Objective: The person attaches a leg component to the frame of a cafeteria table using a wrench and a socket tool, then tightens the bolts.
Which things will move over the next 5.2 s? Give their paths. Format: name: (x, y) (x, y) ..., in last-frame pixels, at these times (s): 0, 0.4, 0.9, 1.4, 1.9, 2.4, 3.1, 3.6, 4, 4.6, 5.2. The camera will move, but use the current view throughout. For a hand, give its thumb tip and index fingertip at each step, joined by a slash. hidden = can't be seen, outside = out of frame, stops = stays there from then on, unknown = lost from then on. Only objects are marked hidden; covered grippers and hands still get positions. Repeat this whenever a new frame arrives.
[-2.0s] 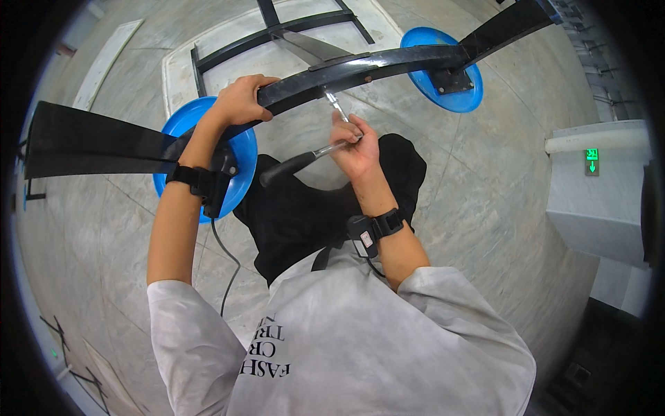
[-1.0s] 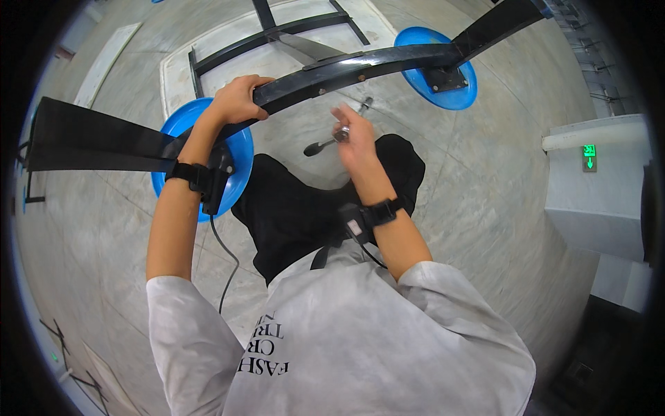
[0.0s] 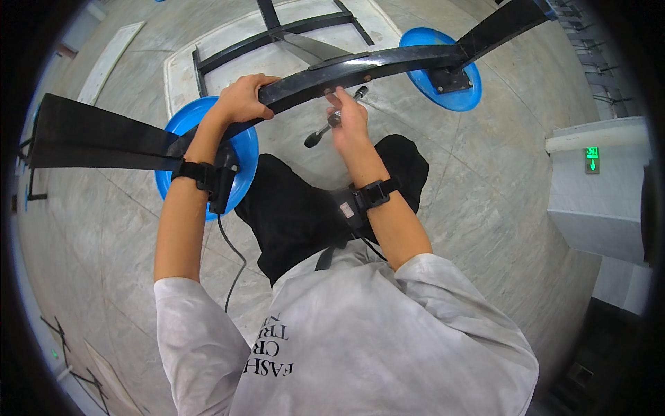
chrome ratchet socket wrench with black grip: (334, 120) (331, 122) (331, 118) (332, 123) (333, 124) (343, 144) (359, 186) (367, 154) (349, 132) (340, 126) (468, 159)
silver combination wrench: hidden hidden hidden hidden hidden hidden hidden hidden hidden (297, 56) (388, 146)
right hand: (339, 90)/(336, 92) (332, 92)/(331, 93) (335, 91)/(333, 93) (333, 92)/(333, 96) (332, 93)/(332, 97) (341, 112)/(339, 115) (356, 197)/(359, 196) (353, 147)/(360, 156) (340, 119)/(335, 120) (331, 111)/(326, 104) (479, 125)/(468, 114)

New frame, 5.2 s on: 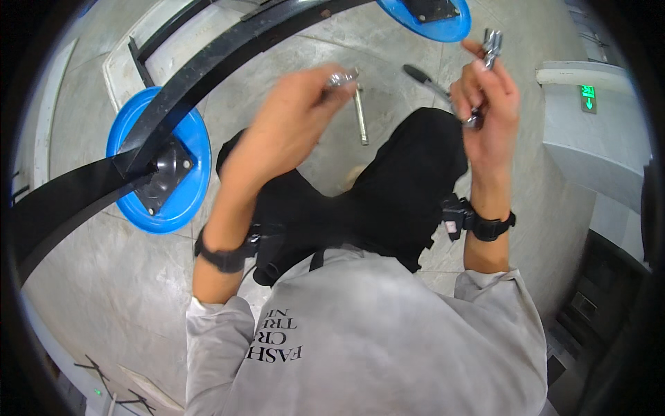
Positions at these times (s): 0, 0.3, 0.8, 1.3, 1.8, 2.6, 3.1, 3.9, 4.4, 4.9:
chrome ratchet socket wrench with black grip: (468, 106) (432, 100) (401, 103) (493, 102) (444, 197) (451, 211) (437, 214) (472, 184) (450, 189) (466, 280)
silver combination wrench: (356, 99) (315, 117) (293, 139) (291, 142) (301, 138) (296, 154) hidden hidden (286, 152) (308, 143)
left hand: (350, 88)/(341, 97) (337, 107)/(334, 116) (290, 147)/(287, 144) (297, 148)/(285, 150) (310, 149)/(292, 147) (302, 162)/(294, 163) (257, 179)/(249, 182) (269, 174)/(261, 176) (274, 164)/(266, 166) (278, 158)/(270, 159)
right hand: (480, 63)/(463, 48) (436, 51)/(420, 44) (397, 58)/(380, 58) (535, 95)/(523, 108) (440, 195)/(437, 201) (449, 213)/(451, 217) (432, 218)/(433, 221) (437, 184)/(426, 174) (454, 184)/(460, 179) (470, 286)/(469, 283)

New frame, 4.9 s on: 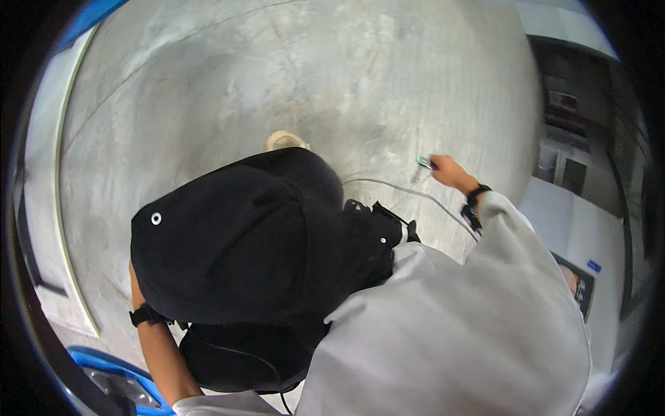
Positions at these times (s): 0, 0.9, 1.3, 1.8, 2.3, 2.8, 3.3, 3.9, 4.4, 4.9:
chrome ratchet socket wrench with black grip: (428, 165) outside (95, 121) (110, 84) hidden hidden (89, 94) (233, 80) (225, 91) (239, 84)
silver combination wrench: (143, 240) (62, 255) hidden hidden hidden hidden (38, 211) hidden hidden hidden
left hand: (156, 253)/(155, 258) (76, 283)/(75, 263) unknown
right hand: (437, 171)/(433, 167) outside/(208, 12) (92, 131)/(81, 165) (85, 115)/(80, 133) unknown

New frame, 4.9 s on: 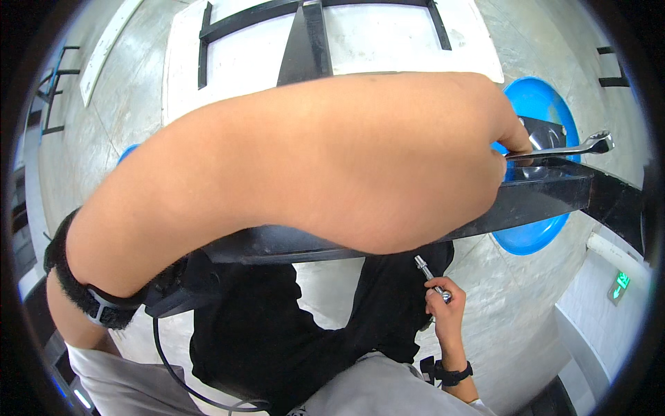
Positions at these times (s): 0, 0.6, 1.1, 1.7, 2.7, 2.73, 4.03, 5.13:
chrome ratchet socket wrench with black grip: (439, 292) (440, 296) (452, 290) (369, 304) (341, 274) (340, 276) (384, 237) (386, 244)
silver combination wrench: (514, 156) (507, 179) (467, 136) (475, 117) (492, 125) (483, 124) (462, 76) (486, 108)
left hand: (462, 187)/(475, 173) (511, 204)/(470, 188) (407, 188)/(431, 146) (406, 198)/(436, 126) (413, 183)/(446, 126) (408, 185)/(441, 125) (400, 170)/(415, 99) (516, 111)/(509, 125)
right hand: (431, 292)/(427, 287) (429, 296)/(427, 290) (441, 295)/(441, 267) (402, 270)/(381, 268) (375, 254)/(367, 245) (372, 254)/(365, 245) (371, 234)/(369, 229) (375, 240)/(371, 233)

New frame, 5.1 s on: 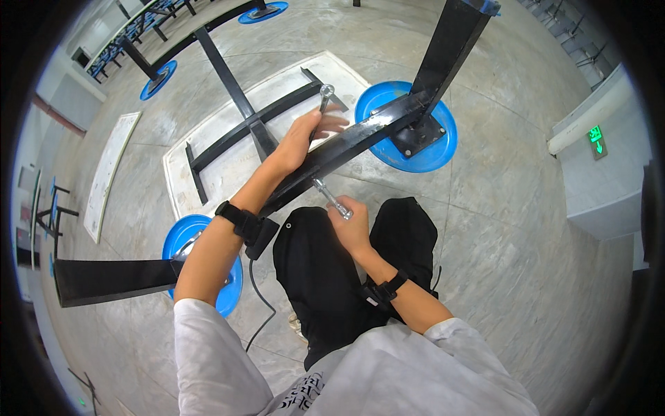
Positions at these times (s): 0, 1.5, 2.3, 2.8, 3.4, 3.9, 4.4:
chrome ratchet socket wrench with black grip: (342, 209) (342, 209) (347, 215) (340, 214) (335, 225) (339, 208) (347, 211)
silver combination wrench: (320, 114) (312, 123) (314, 129) (313, 132) (310, 139) (316, 125) (326, 114)
left hand: (318, 106)/(342, 114) (343, 84)/(333, 105) (347, 80)/(342, 106) (350, 79)/(343, 101) (351, 78)/(345, 99) (347, 81)/(340, 100) (350, 80)/(344, 96)

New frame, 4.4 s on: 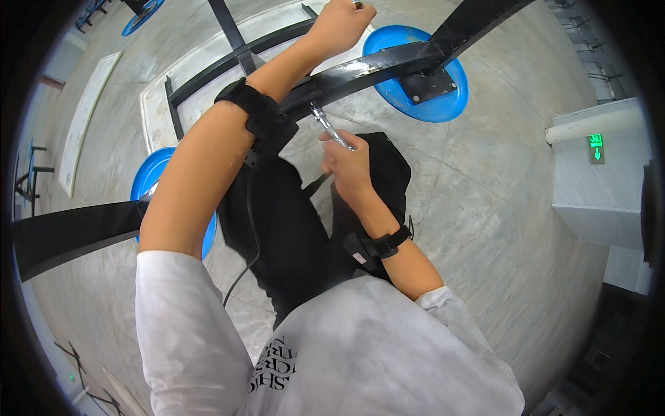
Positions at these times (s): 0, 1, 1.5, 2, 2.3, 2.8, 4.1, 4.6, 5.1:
chrome ratchet socket wrench with black grip: (343, 149) (331, 148) (331, 169) (332, 143) (328, 143) (330, 144) (333, 159) (353, 169) (354, 169)
silver combination wrench: (332, 40) (321, 52) (310, 67) (325, 47) (328, 45) (335, 56) (270, 37) (324, 37) (334, 42)
left hand: (369, 8)/(357, 25) (368, 11)/(359, 28) (371, 18)/(368, 18) (366, 11)/(360, 19) (371, 20)/(351, 35) (323, 68)/(310, 74) (277, 21)/(280, 31) (321, 46)/(316, 49) (317, 62)/(317, 62)
right hand: (327, 147)/(322, 143) (329, 145)/(327, 141) (325, 145)/(318, 140) (329, 144)/(329, 142) (327, 148)/(329, 142) (329, 146)/(330, 144) (324, 157)/(323, 149) (337, 169)/(335, 159) (339, 171)/(335, 159)

